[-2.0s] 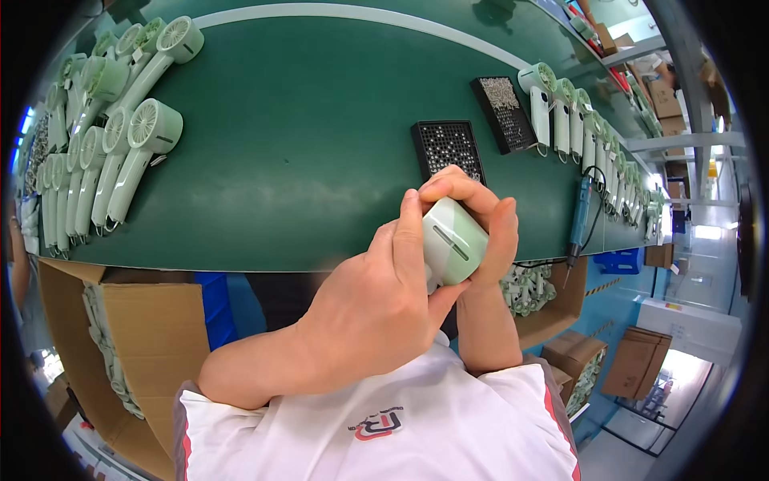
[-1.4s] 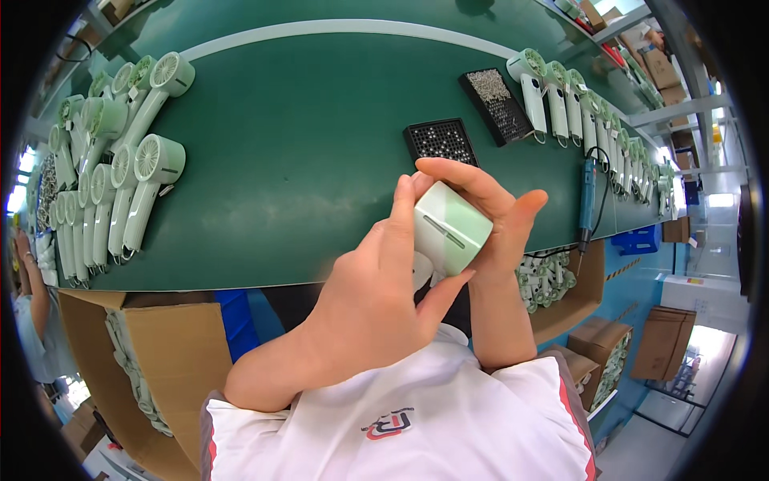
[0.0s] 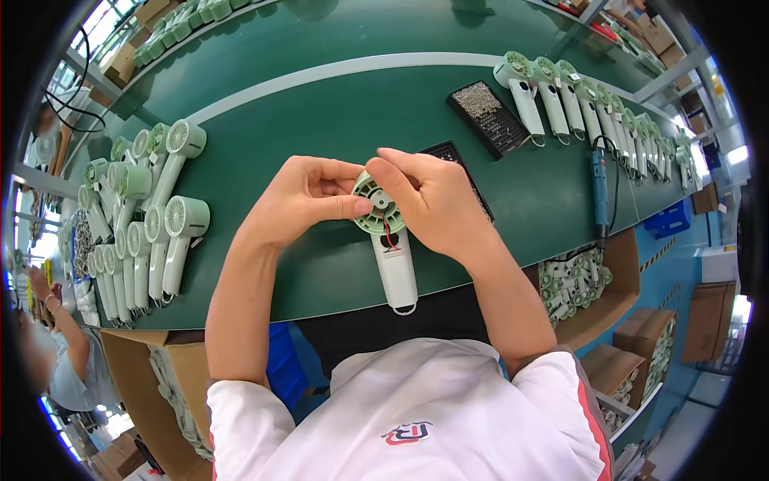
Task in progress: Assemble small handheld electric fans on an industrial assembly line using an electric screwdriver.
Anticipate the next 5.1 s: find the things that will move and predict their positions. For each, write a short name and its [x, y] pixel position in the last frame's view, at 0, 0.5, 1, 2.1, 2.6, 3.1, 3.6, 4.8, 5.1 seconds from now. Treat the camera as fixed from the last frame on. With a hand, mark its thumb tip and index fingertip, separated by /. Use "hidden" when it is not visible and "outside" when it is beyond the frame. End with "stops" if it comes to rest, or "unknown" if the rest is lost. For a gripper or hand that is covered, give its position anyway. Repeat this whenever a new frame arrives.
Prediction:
teal electric screwdriver: [600, 192] [600, 192] [602, 179] [509, 95] [494, 87] [488, 83] [489, 80] [484, 130] [458, 137]
left hand: [371, 205]/[373, 175] [353, 210]/[375, 153] [360, 199]/[377, 165] [369, 192]/[378, 165] [368, 191]/[377, 165] [369, 189]/[379, 163] [369, 189]/[378, 163] [373, 185]/[380, 163] [375, 184]/[383, 162]
right hand: [380, 164]/[384, 162] [359, 175]/[380, 192] [594, 183]/[611, 197] [524, 70]/[476, 58] [499, 63]/[462, 60] [480, 60]/[457, 67] [470, 58]/[454, 71] [586, 78]/[478, 38] [562, 79]/[439, 47]

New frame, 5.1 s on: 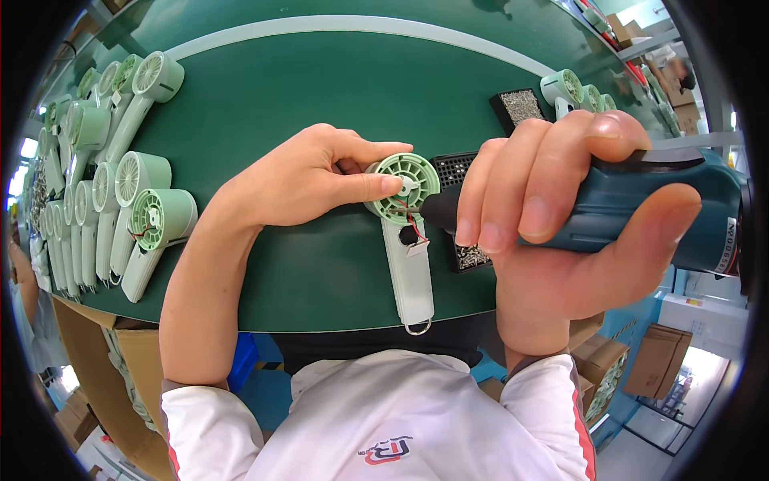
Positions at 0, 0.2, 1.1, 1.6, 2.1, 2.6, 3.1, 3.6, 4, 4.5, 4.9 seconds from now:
mint green handheld fan with exposed wires: [406, 236] [406, 235] [407, 236] [407, 237] [408, 236] [407, 235] [401, 245] [415, 231] [406, 238] [418, 223] [407, 234]
teal electric screwdriver: [595, 208] [591, 204] [591, 211] [590, 217] [596, 213] [598, 214] [582, 210] [470, 205] [459, 216] [606, 176] [607, 160]
left hand: [398, 185]/[405, 154] [397, 184]/[406, 152] [398, 185]/[403, 155] [402, 186]/[405, 156] [400, 186]/[404, 155] [396, 186]/[403, 153] [393, 187]/[399, 156] [415, 176]/[415, 163] [408, 176]/[402, 179] [424, 162]/[403, 173] [395, 184]/[404, 162]
right hand: [706, 197]/[641, 88] [699, 197]/[625, 84] [691, 229]/[582, 102] [684, 231]/[538, 96] [672, 230]/[509, 96] [653, 236]/[496, 103] [540, 205]/[449, 118] [611, 155]/[456, 151] [621, 192]/[432, 195] [710, 207]/[626, 114] [627, 140]/[581, 105]

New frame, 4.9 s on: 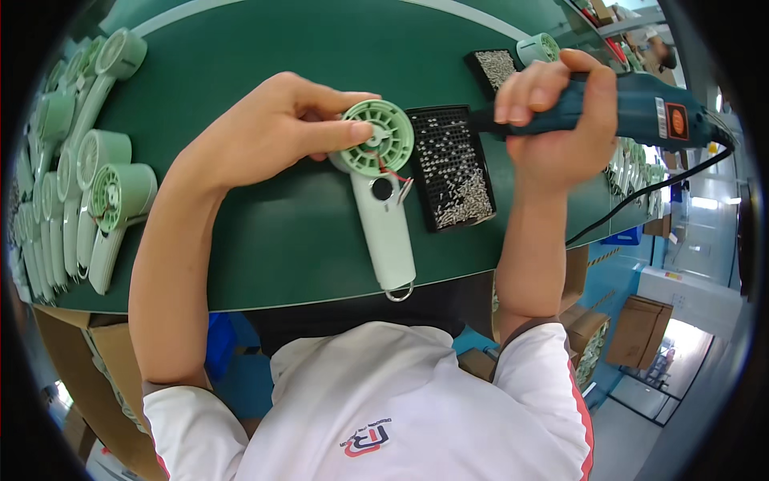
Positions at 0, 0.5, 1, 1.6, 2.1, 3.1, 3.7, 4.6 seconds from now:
teal electric screwdriver: [595, 106] [582, 88] [579, 82] [577, 68] [577, 64] [622, 95] [591, 81] [577, 63]
left hand: [365, 133]/[374, 113] [360, 128]/[370, 105] [363, 127]/[369, 106] [356, 130]/[370, 103] [350, 164]/[399, 76] [355, 169]/[401, 94] [354, 165]/[398, 94] [352, 161]/[395, 95]
right hand: [614, 88]/[565, 49] [612, 70]/[601, 63] [606, 65]/[589, 59] [541, 21]/[520, 33] [549, 36]/[515, 16] [677, 84]/[606, 2] [670, 69]/outside [544, 33]/[479, 29]

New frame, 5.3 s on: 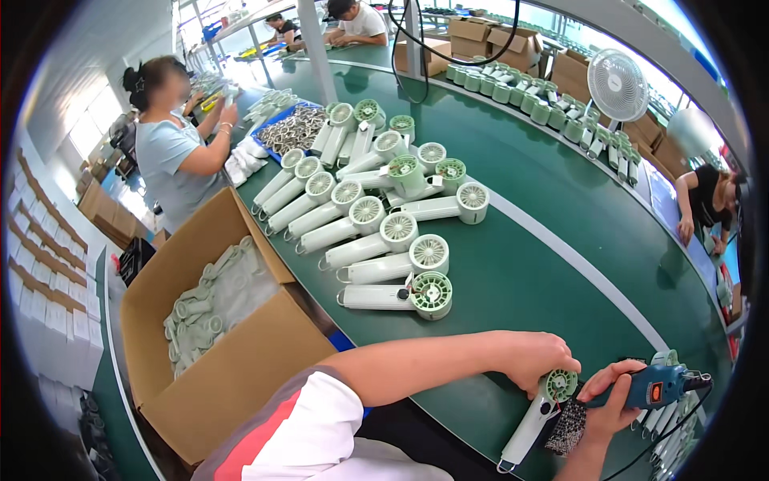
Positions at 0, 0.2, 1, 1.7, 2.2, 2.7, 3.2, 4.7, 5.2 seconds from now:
teal electric screwdriver: [643, 388] [670, 414] [660, 391] [659, 386] [663, 386] [656, 367] [655, 365] [639, 342] [635, 337]
left hand: [532, 397]/[566, 374] [537, 401]/[565, 382] [529, 389]/[578, 367] [527, 386]/[580, 364] [531, 392]/[565, 367] stops
right hand: [622, 373]/[619, 362] [673, 403]/[661, 387] [662, 372]/[653, 358] [653, 364]/[643, 361] [668, 365]/[657, 354] [677, 350]/[653, 330] [668, 348]/[646, 327] [623, 311]/[612, 322] [609, 314]/[600, 325]

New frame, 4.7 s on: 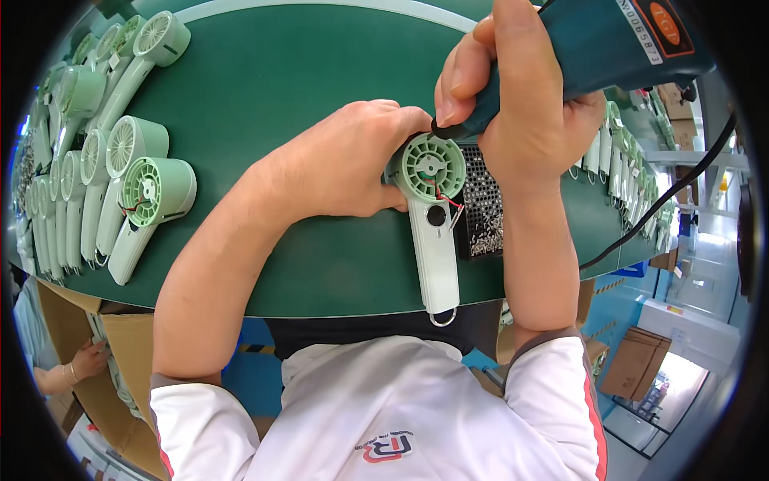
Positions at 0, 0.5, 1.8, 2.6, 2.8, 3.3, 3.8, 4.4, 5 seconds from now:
mint green handheld fan with exposed wires: [434, 216] [428, 215] [435, 212] [490, 202] [491, 202] [485, 202] [474, 185] [485, 182] [481, 175]
teal electric screwdriver: [571, 58] [572, 56] [607, 240] stops
left hand: [408, 191]/[430, 134] [406, 196]/[427, 137] [403, 207]/[423, 138] [430, 221]/[469, 113] [425, 222]/[462, 113] [429, 227]/[458, 123] [420, 209]/[446, 108] [440, 213]/[468, 91] [436, 198]/[471, 85]
right hand: [487, 7]/[472, 34] [456, 16]/[446, 47] [596, 203]/[618, 201] [545, 258]/[571, 223] [546, 259]/[574, 226] [536, 249]/[557, 218] [519, 243]/[551, 197] [523, 228]/[542, 195] [517, 232]/[536, 193]

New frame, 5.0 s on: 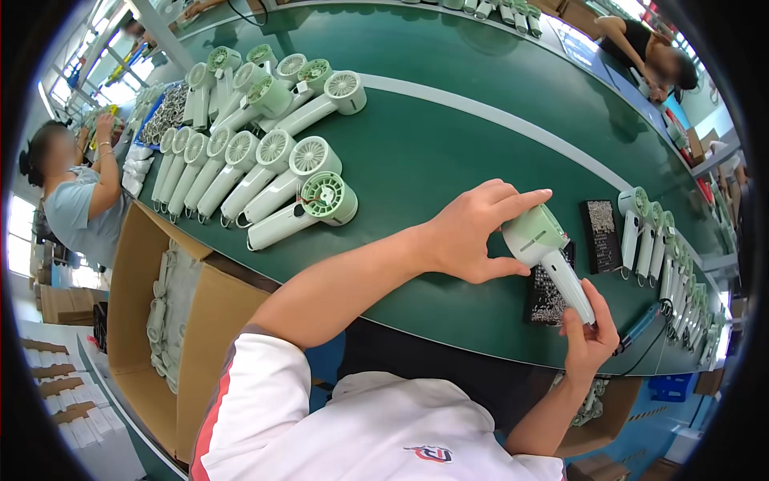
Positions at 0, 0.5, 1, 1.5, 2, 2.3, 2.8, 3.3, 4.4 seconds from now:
mint green handheld fan with exposed wires: [550, 257] [558, 249] [575, 266] [565, 317] [487, 304] [491, 283] [489, 263] [510, 263] [473, 206]
mint green handheld fan with exposed wires: [304, 213] [304, 213] [304, 213] [304, 213] [304, 213] [304, 213] [309, 214] [383, 252] [371, 216]
left hand: [518, 266]/[550, 192] [525, 262]/[547, 183] [544, 286]/[578, 222] [549, 327]/[580, 297] [454, 305]/[477, 241] [323, 240]/[299, 195] [291, 244]/[279, 215] [347, 280]/[354, 241] [384, 231]/[353, 174]
right hand: [569, 309]/[589, 281] [573, 303]/[595, 278] [559, 314]/[596, 280] [571, 302]/[600, 295] [505, 335]/[535, 307] [492, 333]/[523, 303] [490, 316]/[523, 286] [504, 315]/[536, 288] [481, 274]/[507, 233]

